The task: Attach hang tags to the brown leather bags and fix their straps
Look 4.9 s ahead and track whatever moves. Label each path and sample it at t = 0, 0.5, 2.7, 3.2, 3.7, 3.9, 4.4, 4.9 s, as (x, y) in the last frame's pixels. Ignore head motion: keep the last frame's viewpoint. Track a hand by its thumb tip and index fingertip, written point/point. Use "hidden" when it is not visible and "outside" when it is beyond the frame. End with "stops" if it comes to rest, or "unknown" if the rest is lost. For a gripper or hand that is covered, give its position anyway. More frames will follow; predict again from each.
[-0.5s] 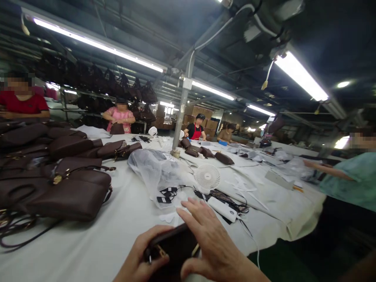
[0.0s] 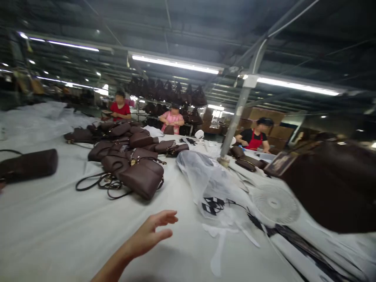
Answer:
brown leather bag: (140, 177) (141, 178) (208, 238) (208, 238) (208, 238) (208, 238) (199, 241) (199, 240)
black hang tag: hidden hidden (375, 261) outside outside outside (195, 253) (193, 244)
left hand: (171, 238)/(178, 216) (140, 174)/(133, 167) unknown

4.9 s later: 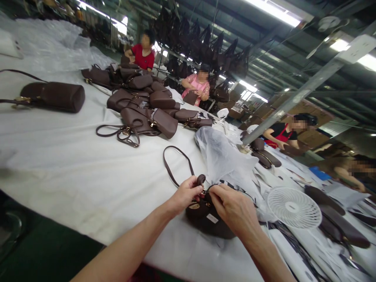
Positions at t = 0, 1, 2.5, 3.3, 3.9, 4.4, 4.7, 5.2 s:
brown leather bag: (214, 214) (216, 214) (216, 215) (217, 214) (214, 216) (214, 210) (214, 210) (223, 219)
black hang tag: (212, 218) (208, 218) (207, 209) (209, 204) (204, 177) (189, 175) (189, 179) (158, 218)
left hand: (205, 191)/(203, 188) (189, 196)/(192, 179) (198, 185)/(198, 187) (192, 184)/(190, 183) (193, 179)/(193, 174) (184, 170)/(185, 174) (187, 182)/(192, 176) (146, 210)/(153, 213)
right hand: (211, 193)/(212, 198) (208, 194)/(204, 194) (208, 186)/(204, 192) (215, 194)/(204, 195) (210, 184)/(205, 184) (199, 179)/(195, 180) (197, 181)/(194, 181) (232, 204)/(225, 193)

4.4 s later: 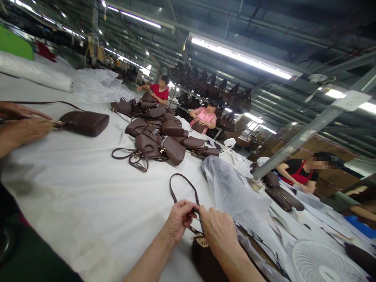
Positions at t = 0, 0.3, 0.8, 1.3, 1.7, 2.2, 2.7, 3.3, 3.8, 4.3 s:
brown leather bag: (223, 259) (223, 259) (236, 278) (234, 280) outside outside outside outside outside outside
black hang tag: (196, 210) (197, 215) (162, 266) outside stops
left hand: (192, 203)/(192, 208) (194, 219)/(200, 212) (149, 248)/(155, 253) (211, 232)/(222, 224) (239, 230)/(225, 218) (225, 233)/(215, 226) (226, 236)/(220, 218) (238, 248)/(234, 251) outside (183, 207)/(185, 216)
right hand: (208, 217)/(203, 217) (205, 218)/(201, 218) (247, 257)/(237, 239) (254, 275)/(241, 257) (237, 207)/(234, 227) (226, 192)/(226, 194) (275, 263)/(265, 244) outside (275, 273)/(271, 263) outside/(260, 268)

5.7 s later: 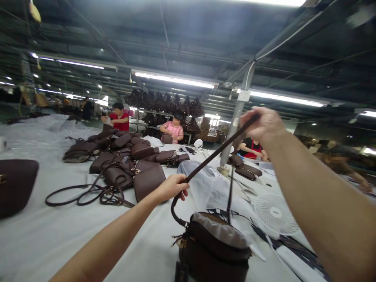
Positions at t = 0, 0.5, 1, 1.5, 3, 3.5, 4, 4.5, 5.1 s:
brown leather bag: (215, 252) (212, 250) (219, 258) (215, 259) (197, 253) stops
left hand: (191, 187)/(188, 187) (192, 170)/(187, 171) (207, 177)/(206, 174) (198, 174)/(201, 181) (193, 175)/(191, 185) (201, 176)/(194, 180) (209, 185)/(199, 186) (210, 183)/(201, 185) (210, 213)/(212, 201)

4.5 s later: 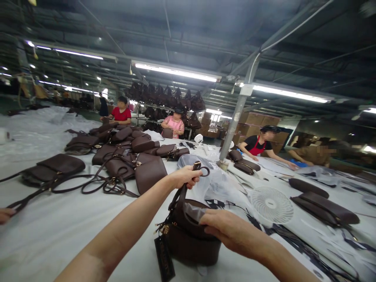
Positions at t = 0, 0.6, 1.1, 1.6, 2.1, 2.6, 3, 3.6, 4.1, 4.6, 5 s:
brown leather bag: (193, 237) (194, 235) (199, 229) (201, 222) (186, 211) (180, 211) (177, 211) (172, 217) stops
white paper tie strip: hidden hidden hidden (201, 261) (193, 244) (227, 258) (215, 239) (183, 196) (179, 183) (187, 184) (191, 181)
left hand: (208, 174)/(199, 175) (207, 201)/(210, 190) (211, 196)/(211, 192) (189, 166)/(186, 167) (186, 171)/(181, 171) (189, 184)/(187, 182) (187, 183)/(188, 183) (182, 188)/(186, 163) (180, 174)/(185, 174) (185, 182)/(188, 185) (186, 184)/(189, 190)
right hand: (212, 221)/(204, 224) (211, 186)/(210, 185) (215, 183)/(213, 184) (233, 266)/(236, 278) (194, 251)/(189, 248) (218, 220)/(203, 226) (202, 226)/(201, 225) (183, 176)/(184, 174) (179, 180)/(183, 177) (188, 186)/(186, 176) (192, 177)/(192, 181)

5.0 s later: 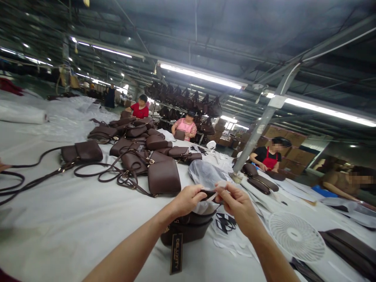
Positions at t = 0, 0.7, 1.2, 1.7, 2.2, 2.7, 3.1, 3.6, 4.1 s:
brown leather bag: (188, 224) (189, 224) (189, 226) (188, 225) (190, 226) (190, 221) (194, 222) (199, 221) (202, 220)
white paper tie strip: (215, 193) (208, 187) (209, 191) (208, 190) (210, 192) (212, 184) (214, 182) (210, 183) (205, 181)
left hand: (206, 194)/(207, 200) (205, 187)/(205, 196) (205, 189)/(204, 199) (205, 188)/(206, 198) (205, 193)/(205, 201) (204, 192)/(200, 199) (213, 195)/(202, 203) (207, 203)/(208, 205) (205, 237)/(203, 241)
right hand: (217, 188)/(214, 192) (214, 185)/(212, 182) (208, 192)/(209, 185) (208, 192)/(209, 187) (210, 186)/(211, 188) (215, 174)/(213, 177) (216, 171)/(213, 173) (211, 199)/(209, 201) (208, 199)/(209, 202)

